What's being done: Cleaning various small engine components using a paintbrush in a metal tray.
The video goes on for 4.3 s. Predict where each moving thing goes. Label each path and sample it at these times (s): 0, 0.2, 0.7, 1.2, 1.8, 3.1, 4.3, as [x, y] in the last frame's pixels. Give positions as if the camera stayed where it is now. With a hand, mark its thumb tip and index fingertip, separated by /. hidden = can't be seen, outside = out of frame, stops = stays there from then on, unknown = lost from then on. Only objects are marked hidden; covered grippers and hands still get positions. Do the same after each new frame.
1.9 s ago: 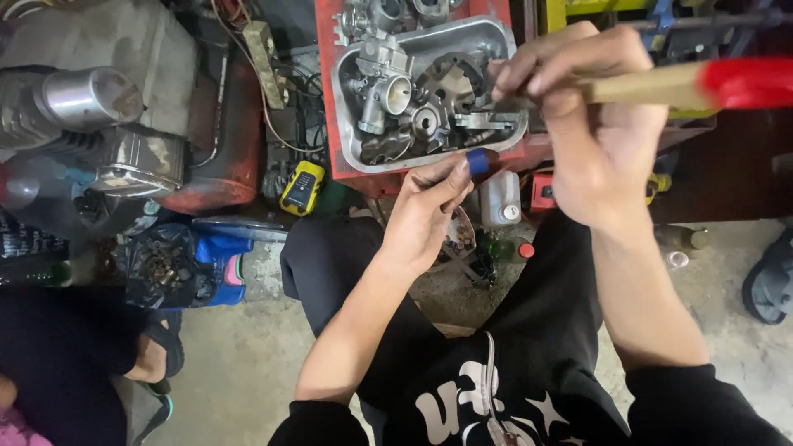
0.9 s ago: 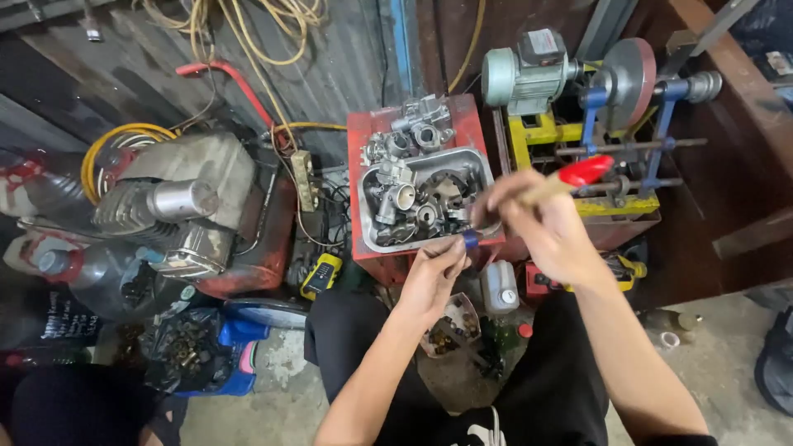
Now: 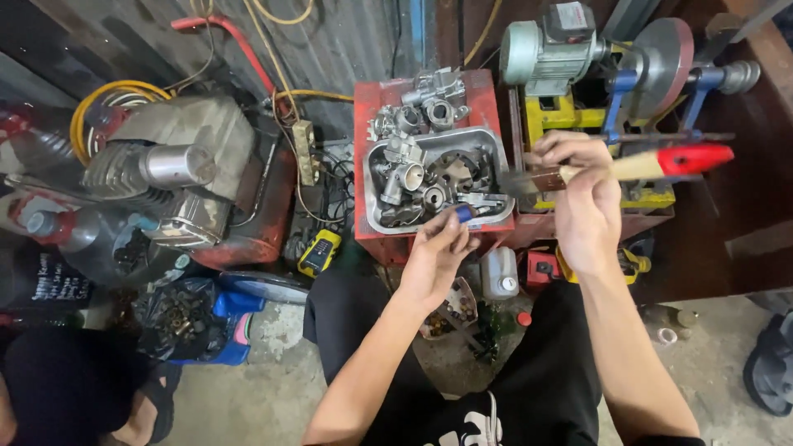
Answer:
wooden paintbrush with red tip: [616, 170] [505, 220] [453, 242] [451, 243] [449, 241] [447, 226] [536, 163]
blue roller weight: [463, 213] [448, 207] [411, 190] [416, 177] hidden [418, 170] [443, 177]
left hand: [455, 218]/[467, 212] [440, 208]/[455, 205] [407, 191]/[420, 187] [411, 189]/[422, 185] [410, 191]/[414, 194] [413, 170]/[422, 170] [432, 185]/[443, 179]
right hand: [590, 166]/[539, 159] [504, 195]/[475, 179] [452, 243]/[441, 228] [623, 345]/[503, 107] [635, 330]/outside unknown

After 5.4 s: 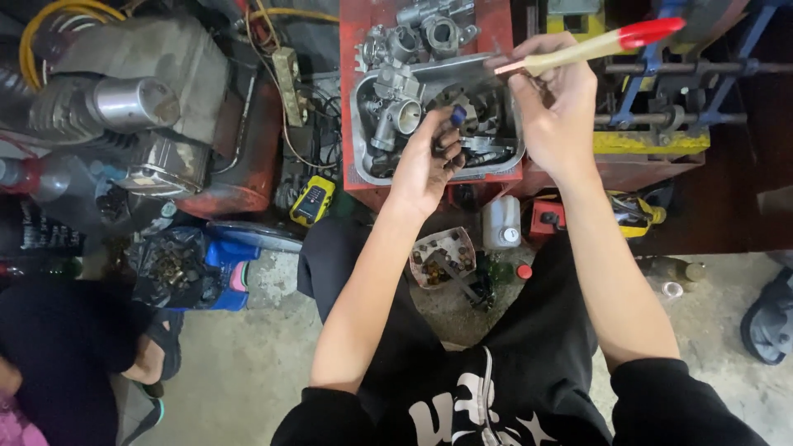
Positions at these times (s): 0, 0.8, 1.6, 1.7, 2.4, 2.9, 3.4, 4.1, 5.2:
wooden paintbrush with red tip: [564, 56] [495, 84] [451, 100] [456, 92] [546, 61] [557, 55] [539, 56] [567, 52] [566, 59]
black roller weight: hidden hidden [407, 114] [407, 114] [435, 105] [457, 99] stops
left hand: [441, 113]/[453, 118] [446, 115]/[449, 106] [387, 100]/[406, 96] [385, 104]/[401, 98] [445, 105]/[451, 81] [445, 108]/[442, 86] [461, 118]/[416, 79] [462, 120]/[408, 73] [438, 101]/[456, 110]
right hand: [516, 87]/[520, 55] [459, 110]/[458, 101] [450, 122]/[452, 108] [453, 119]/[456, 100] [503, 76]/[509, 52] [500, 70]/[513, 43] [500, 71]/[511, 45] [500, 76]/[511, 48] [513, 77]/[522, 51]

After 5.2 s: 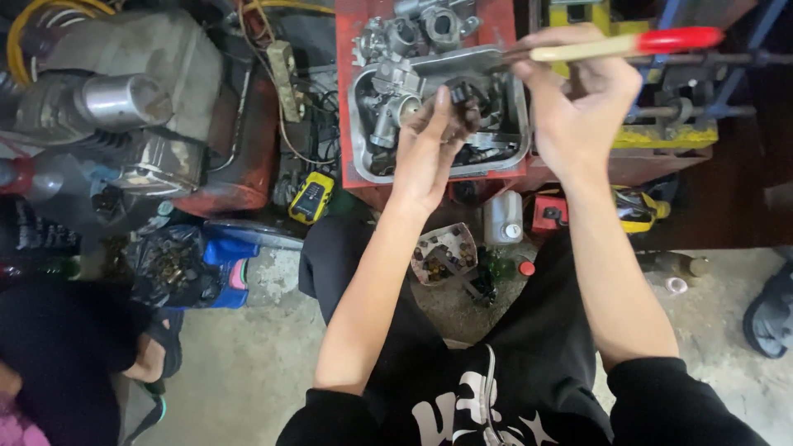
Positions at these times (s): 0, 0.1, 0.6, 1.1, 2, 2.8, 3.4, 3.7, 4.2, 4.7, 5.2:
wooden paintbrush with red tip: [576, 52] [573, 61] [591, 53] [565, 59] [582, 51] [582, 48] [574, 48] [575, 53] [582, 58] [599, 65] [593, 63]
left hand: [440, 96]/[459, 106] [440, 97]/[463, 101] [444, 102]/[463, 92] [451, 109]/[452, 84] [461, 113]/[442, 72] [466, 115]/[440, 73] [464, 113]/[442, 73] [458, 109]/[453, 82] [449, 108]/[456, 88] [449, 109]/[460, 89] [442, 103]/[463, 105]
right hand: [519, 71]/[529, 43] [510, 79]/[524, 51] [519, 69]/[533, 44] [523, 72]/[529, 49] [526, 73]/[541, 49] [520, 74]/[533, 43] [524, 71]/[533, 42] [523, 77]/[533, 48] [522, 78]/[528, 52] [515, 86]/[533, 58] [530, 84]/[533, 56]

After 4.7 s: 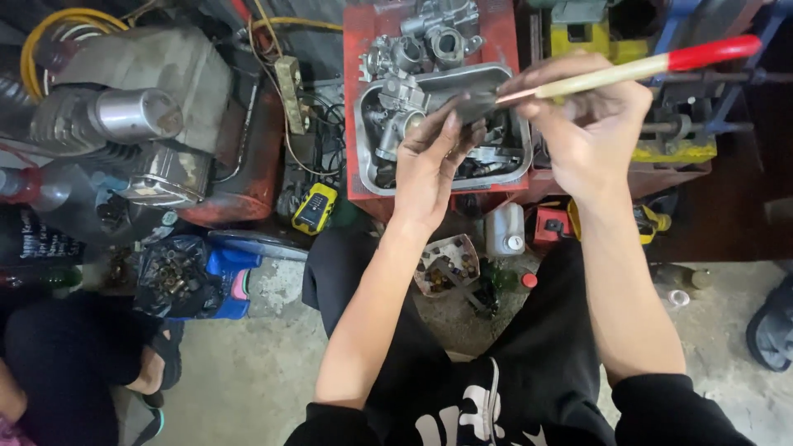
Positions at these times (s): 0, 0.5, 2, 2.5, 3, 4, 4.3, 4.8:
wooden paintbrush with red tip: [595, 81] [589, 79] [587, 80] [610, 73] [601, 70] [605, 66] [589, 73] [599, 72]
left hand: [451, 122]/[461, 103] [444, 116]/[464, 118] [458, 129]/[460, 100] [466, 130]/[434, 82] [477, 135]/[410, 77] [468, 129]/[404, 80] [466, 127]/[436, 84] [453, 126]/[456, 107]
right hand: [514, 101]/[532, 74] [529, 99]/[532, 73] [522, 104]/[533, 78] [535, 95]/[552, 67] [533, 94]/[548, 70] [534, 95]/[548, 70] [521, 92]/[535, 71] [521, 101]/[533, 74]

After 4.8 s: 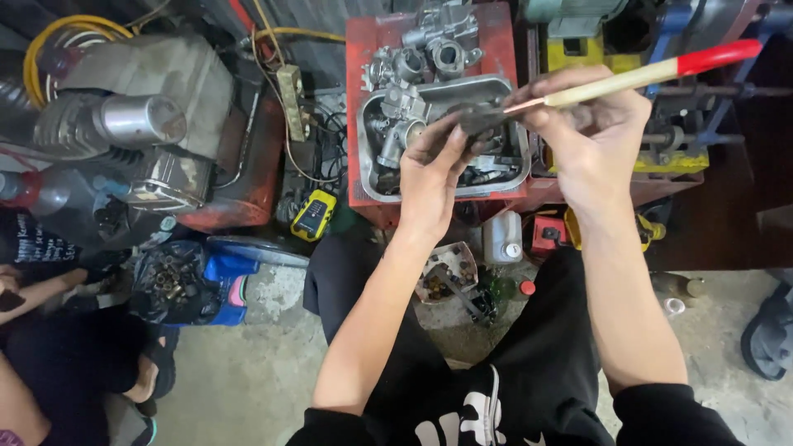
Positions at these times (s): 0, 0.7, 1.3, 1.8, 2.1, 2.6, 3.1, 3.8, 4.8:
wooden paintbrush with red tip: [601, 88] [589, 79] [585, 77] [577, 82] [579, 83] [492, 109] [454, 128] [483, 267] [493, 269]
black roller weight: [472, 129] [475, 128] [476, 130] [471, 135] [472, 133] [423, 155] [449, 225] hidden hidden
left hand: [457, 137]/[460, 119] [456, 135]/[467, 124] [457, 135]/[466, 130] [459, 140]/[467, 122] [460, 141]/[462, 117] [443, 169]/[432, 140] [436, 225]/[447, 215] [453, 253]/[461, 252] [454, 280]/[453, 271]
right hand: [524, 114]/[537, 89] [523, 109]/[533, 78] [530, 101]/[536, 72] [519, 116]/[522, 89] [526, 111]/[531, 83] [498, 137]/[488, 124] [464, 139]/[455, 120] [467, 278]/[469, 257] [488, 270]/[477, 281]

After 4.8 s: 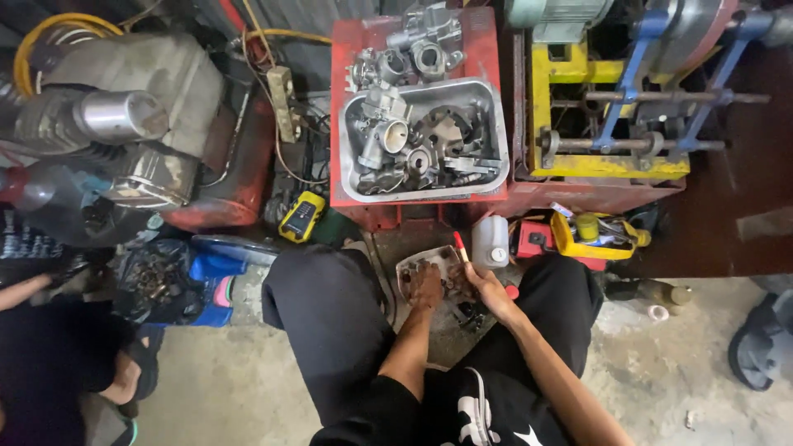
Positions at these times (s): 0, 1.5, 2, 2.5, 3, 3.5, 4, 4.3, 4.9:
wooden paintbrush with red tip: [467, 263] [475, 258] [476, 255] [506, 250] [525, 206] [482, 104] [492, 111] [484, 114] [544, 89]
blue roller weight: hidden hidden hidden [465, 254] [485, 205] [446, 106] [450, 119] [440, 126] [429, 131]
yellow roller weight: hidden hidden hidden hidden [474, 197] [431, 107] [411, 121] [415, 135] [422, 161]
left hand: [435, 277]/[434, 267] [452, 267]/[449, 270] [446, 272]/[453, 263] [462, 255]/[459, 248] [488, 207]/[480, 182] [421, 108]/[430, 99] [399, 116]/[417, 105] [418, 117]/[437, 130] [411, 123]/[440, 135]
right hand: [462, 263]/[452, 275] [476, 258]/[458, 265] [477, 255]/[459, 261] [489, 256]/[489, 260] [490, 197]/[496, 226] [450, 113]/[444, 101] [448, 136]/[450, 107] [438, 142]/[445, 116] [518, 98]/[492, 98]

